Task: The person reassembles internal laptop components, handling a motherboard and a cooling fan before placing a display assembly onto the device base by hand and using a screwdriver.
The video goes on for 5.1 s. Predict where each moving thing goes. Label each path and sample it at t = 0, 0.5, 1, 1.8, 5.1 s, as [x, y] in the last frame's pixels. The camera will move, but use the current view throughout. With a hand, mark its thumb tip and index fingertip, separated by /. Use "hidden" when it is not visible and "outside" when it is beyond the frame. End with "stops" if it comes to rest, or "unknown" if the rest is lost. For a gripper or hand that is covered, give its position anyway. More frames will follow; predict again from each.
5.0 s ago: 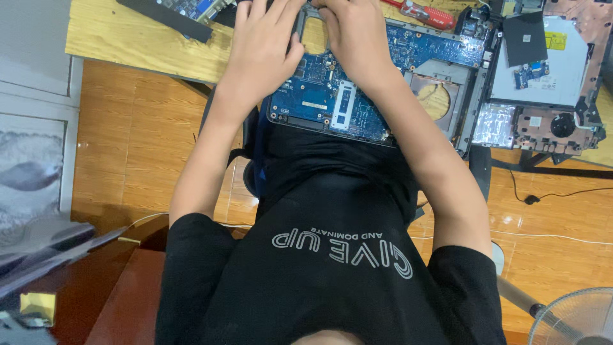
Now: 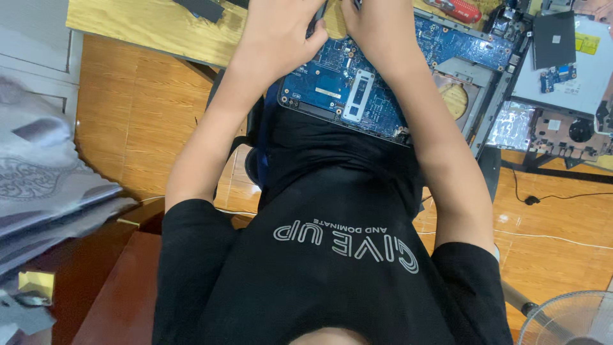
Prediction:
left hand: [317, 18]/[320, 2] [316, 25]/outside [314, 22]/outside [316, 20]/outside outside

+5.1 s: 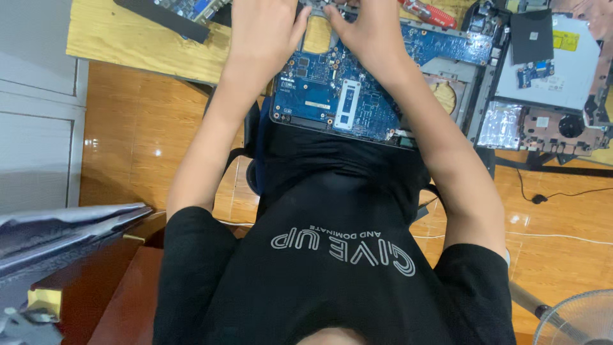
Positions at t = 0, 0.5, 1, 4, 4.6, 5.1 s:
black Dell laptop display assembly: hidden hidden hidden hidden [342, 20] [302, 50]
left hand: [306, 6]/outside [297, 5]/[293, 2] [328, 62]/[323, 28] unknown

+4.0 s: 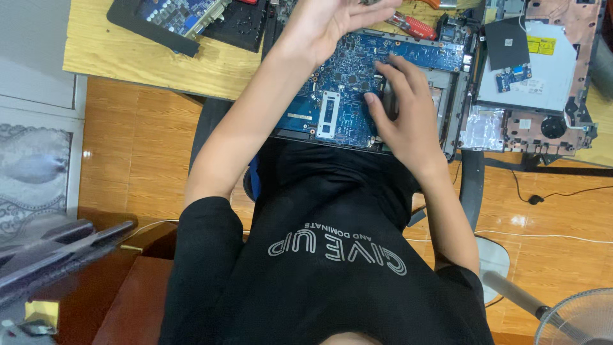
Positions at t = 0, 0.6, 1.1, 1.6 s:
black Dell laptop display assembly: hidden [324, 37] [289, 65] [297, 74]
right hand: [368, 97]/[380, 64] [414, 78]/[458, 45] [539, 87]/[528, 55] [505, 93]/[470, 45]

